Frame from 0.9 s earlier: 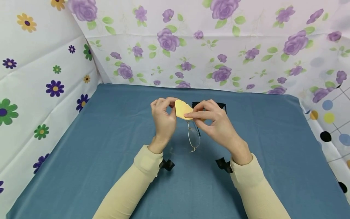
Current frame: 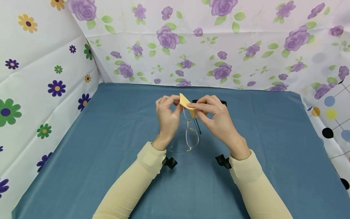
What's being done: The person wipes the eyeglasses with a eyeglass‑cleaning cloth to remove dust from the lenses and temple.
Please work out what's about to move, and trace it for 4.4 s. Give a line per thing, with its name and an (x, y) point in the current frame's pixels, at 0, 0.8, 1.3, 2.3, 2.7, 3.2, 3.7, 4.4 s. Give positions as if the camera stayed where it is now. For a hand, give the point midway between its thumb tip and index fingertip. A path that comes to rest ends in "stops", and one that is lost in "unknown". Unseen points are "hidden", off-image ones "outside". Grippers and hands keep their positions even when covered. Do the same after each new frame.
thin metal-framed eyeglasses: (188, 123) (183, 119) (191, 124) (185, 119) (188, 123) (185, 122) (183, 118) (181, 117)
yellow cleaning cloth: (188, 105) (188, 107) (189, 105) (188, 106) (188, 107) (181, 108) hidden hidden
left hand: (183, 101) (175, 97) (184, 102) (176, 97) (180, 101) (174, 99) (171, 97) (169, 96)
right hand: (189, 108) (191, 112) (191, 108) (192, 110) (189, 108) (186, 115) unknown

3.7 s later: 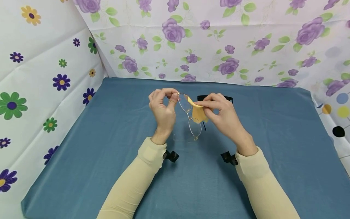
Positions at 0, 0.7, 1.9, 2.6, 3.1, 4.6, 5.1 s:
thin metal-framed eyeglasses: (188, 114) (187, 114) (180, 109) (178, 109) (179, 108) (191, 102) (195, 100)
yellow cleaning cloth: hidden hidden (189, 120) (187, 119) (187, 122) (202, 109) (204, 107)
left hand: (176, 93) (174, 92) (167, 89) (164, 89) (166, 89) (173, 89) (176, 86)

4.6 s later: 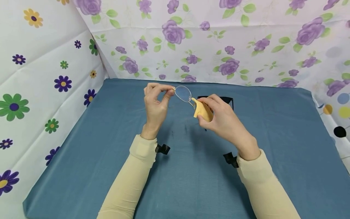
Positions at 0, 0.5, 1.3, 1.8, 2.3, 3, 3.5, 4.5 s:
thin metal-framed eyeglasses: (191, 103) (195, 101) (196, 95) stops
yellow cleaning cloth: (202, 109) (204, 107) (204, 102) (203, 102) (204, 107) (206, 109) (206, 109) (204, 110)
left hand: (173, 90) (176, 87) (195, 97) stops
right hand: (196, 109) (199, 107) (200, 102) (198, 102) (198, 100) (203, 101) (202, 102) (199, 103)

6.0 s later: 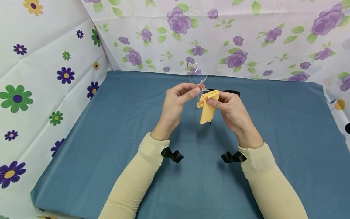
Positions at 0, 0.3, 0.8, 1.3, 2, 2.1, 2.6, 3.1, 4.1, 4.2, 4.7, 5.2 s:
right hand: (203, 99) (203, 98) (204, 97) (206, 95) (209, 91) (210, 91) (206, 96) (208, 92) (202, 98) (202, 97) (200, 104) (204, 98)

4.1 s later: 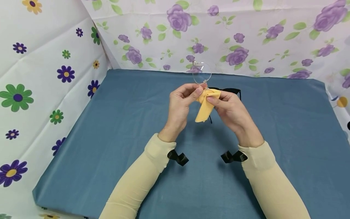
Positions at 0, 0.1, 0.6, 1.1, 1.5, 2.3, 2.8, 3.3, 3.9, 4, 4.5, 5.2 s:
thin metal-framed eyeglasses: (202, 86) (202, 87) (202, 87) (200, 86) (198, 83) (192, 79) (186, 76) (183, 76) (185, 77) stops
yellow cleaning cloth: (207, 103) (208, 103) (206, 108) (209, 103) (209, 99) (218, 93) (218, 93) (205, 98) (203, 101) (203, 101) (202, 102) (200, 104)
left hand: (200, 88) (200, 88) (199, 89) (198, 88) (196, 86) (189, 83) (182, 80) (181, 80) (182, 80) (182, 80) (184, 82) (183, 82)
right hand: (203, 96) (203, 96) (200, 102) (204, 97) (208, 90) (215, 86) (214, 89) (198, 99) (198, 98) (199, 97) (197, 101) (195, 104)

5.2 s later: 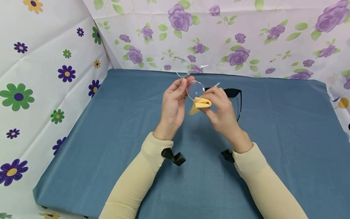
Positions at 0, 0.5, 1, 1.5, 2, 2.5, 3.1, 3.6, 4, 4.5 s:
thin metal-framed eyeglasses: (188, 79) (185, 79) (184, 79) (184, 79) (181, 77) (182, 77) (180, 77) (197, 95) (202, 102) (203, 104)
yellow cleaning cloth: (201, 105) (210, 100) (212, 97) (218, 92) (219, 93) (226, 91) (237, 84) (240, 74) (226, 81) (224, 86)
left hand: (185, 83) (181, 81) (180, 80) (179, 80) (177, 79) (177, 79) (178, 79) (192, 94) (197, 102) (200, 103)
right hand: (196, 104) (205, 99) (209, 96) (214, 93) (216, 94) (221, 87) (234, 80) (237, 77) (226, 86) (229, 85)

